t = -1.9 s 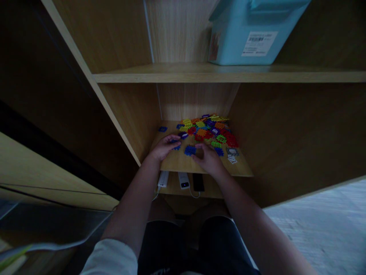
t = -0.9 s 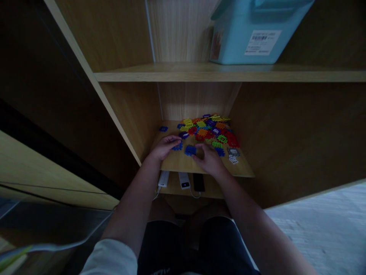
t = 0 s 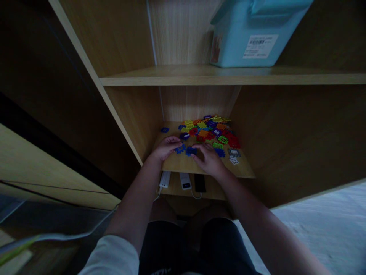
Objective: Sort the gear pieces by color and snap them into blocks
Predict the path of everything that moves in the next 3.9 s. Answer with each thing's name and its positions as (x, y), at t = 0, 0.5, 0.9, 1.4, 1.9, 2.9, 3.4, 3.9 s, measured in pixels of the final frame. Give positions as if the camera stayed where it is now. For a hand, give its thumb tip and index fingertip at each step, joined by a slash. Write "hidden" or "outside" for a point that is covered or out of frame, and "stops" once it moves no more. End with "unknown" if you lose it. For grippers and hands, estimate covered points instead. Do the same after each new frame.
left hand: (183, 145)/(179, 141) (185, 149)/(183, 147) (185, 148)/(184, 147) (186, 150)/(184, 148) (185, 146)/(183, 142) (190, 157)/(189, 146) stops
right hand: (192, 155)/(191, 149) (186, 159)/(186, 153) (187, 158)/(187, 154) (186, 159)/(187, 155) (195, 153)/(196, 148) stops

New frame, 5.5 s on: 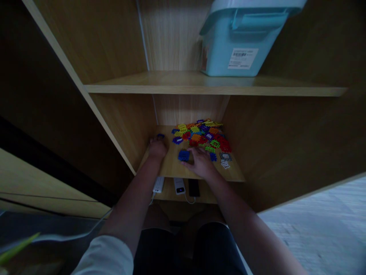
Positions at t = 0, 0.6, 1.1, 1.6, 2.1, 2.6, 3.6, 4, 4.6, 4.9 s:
stack of blue gear pieces: (184, 155) (184, 155) (185, 151) (185, 151) (185, 151) (185, 151) (179, 151) (179, 150) (188, 151) (188, 151)
blue square gear piece: (161, 137) (163, 141) (165, 143) (166, 145) (166, 147) (166, 147) (171, 168) (169, 166) (172, 148) (171, 147)
stack of dark blue gear pieces: (213, 157) (213, 157) (213, 157) (206, 157) (203, 157) (199, 157) (202, 155) stops
left hand: (166, 144)/(163, 139) (166, 146)/(166, 145) (167, 146)/(167, 145) (169, 147)/(168, 147) (170, 148)/(167, 146) (171, 148)/(166, 145) (175, 173)/(173, 171) (173, 171)/(172, 170) (174, 150)/(172, 148) (173, 150)/(171, 149)
right hand: (183, 161)/(187, 152) (185, 159)/(188, 150) (186, 156)/(190, 147) (211, 157)/(210, 157) (204, 161)/(202, 158) (196, 159)/(198, 153) (181, 155)/(181, 145) (182, 154)/(182, 144) (205, 137)/(205, 135) (206, 133)/(202, 130)

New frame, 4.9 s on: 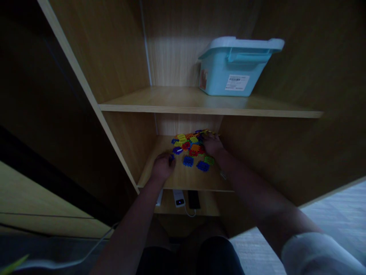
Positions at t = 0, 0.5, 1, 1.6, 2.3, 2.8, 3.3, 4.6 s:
blue gear piece: hidden (201, 134) (202, 130) (198, 150) (189, 158) (189, 158) (187, 155) hidden
left hand: (174, 161)/(172, 159) (173, 161)/(172, 159) (173, 161)/(172, 160) (175, 158)/(175, 155) (188, 164)/(186, 153) (189, 165)/(187, 156) (186, 161)/(183, 153) (177, 158)/(178, 157)
right hand: (205, 144)/(201, 141) (206, 143)/(203, 140) (207, 133)/(204, 132) (200, 152)/(202, 151) (193, 158)/(197, 157) (193, 157)/(196, 157) (191, 161)/(192, 155) (192, 162)/(194, 160)

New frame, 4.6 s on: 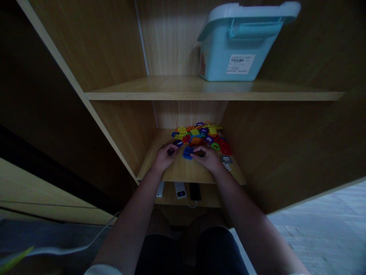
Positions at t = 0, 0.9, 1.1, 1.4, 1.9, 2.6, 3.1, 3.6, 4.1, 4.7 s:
blue gear piece: (174, 134) (174, 134) (174, 134) (174, 134) (174, 134) (174, 134) (171, 134) (164, 139) (180, 142) (182, 154)
left hand: (176, 151)/(177, 150) (181, 156)/(182, 155) (182, 157)/(182, 155) (182, 157)/(182, 155) (183, 157)/(182, 156) (172, 140)/(172, 143) (171, 140)/(172, 138) (166, 142)/(165, 139) (181, 140)/(180, 138) (185, 150)/(184, 148)
right hand: (191, 155)/(194, 153) (191, 158)/(193, 154) (191, 159)/(193, 152) (192, 159)/(193, 150) (191, 159)/(192, 149) (201, 150)/(199, 146) (203, 147)/(201, 144) (202, 148)/(201, 144) (201, 148)/(200, 145) (186, 158)/(187, 151)

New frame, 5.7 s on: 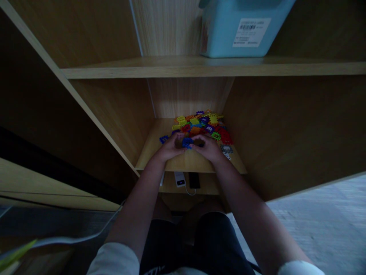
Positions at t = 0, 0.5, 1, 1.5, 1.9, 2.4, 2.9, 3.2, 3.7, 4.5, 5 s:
stack of blue gear pieces: (187, 143) (187, 143) (187, 143) (187, 143) (187, 143) (182, 145) (156, 147) (150, 142) stops
left hand: (188, 150)/(185, 136) (187, 149)/(185, 137) (187, 149)/(185, 137) (186, 149)/(184, 137) (183, 146)/(180, 141) (182, 227)/(183, 232) (184, 241)/(182, 239) (185, 240)/(180, 238) (186, 245)/(182, 240) stops
right hand: (191, 145)/(192, 141) (190, 146)/(191, 141) (190, 147)/(191, 140) (191, 149)/(191, 138) (190, 150)/(191, 139) (186, 152)/(187, 140) (161, 153)/(161, 142) (154, 147)/(154, 137) (155, 148)/(154, 138) (156, 146)/(154, 139) (157, 145)/(153, 139)

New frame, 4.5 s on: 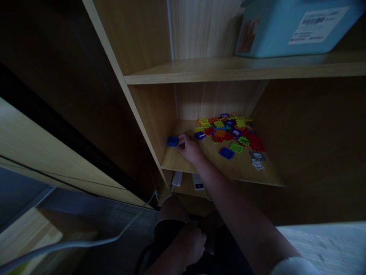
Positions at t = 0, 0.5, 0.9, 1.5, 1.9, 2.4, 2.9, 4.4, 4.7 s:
stack of dark blue gear pieces: (226, 153) (226, 153) (226, 153) (226, 153) (226, 153) (226, 153) (226, 153) (219, 145) (217, 151)
left hand: (205, 251)/(200, 245) (205, 251)/(200, 246) (204, 251)/(199, 246) (203, 251)/(199, 247) (202, 252)/(198, 251) (202, 252)/(198, 248) (201, 251)/(198, 246) (203, 147)/(204, 148) (205, 151)/(211, 146)
right hand: (180, 146)/(178, 139) (181, 145)/(178, 139) (182, 146)/(178, 140) (175, 148)/(178, 136) (175, 147)/(177, 136) (176, 147)/(177, 136) (175, 148)/(178, 136) (217, 148)/(217, 140) (212, 155)/(214, 145)

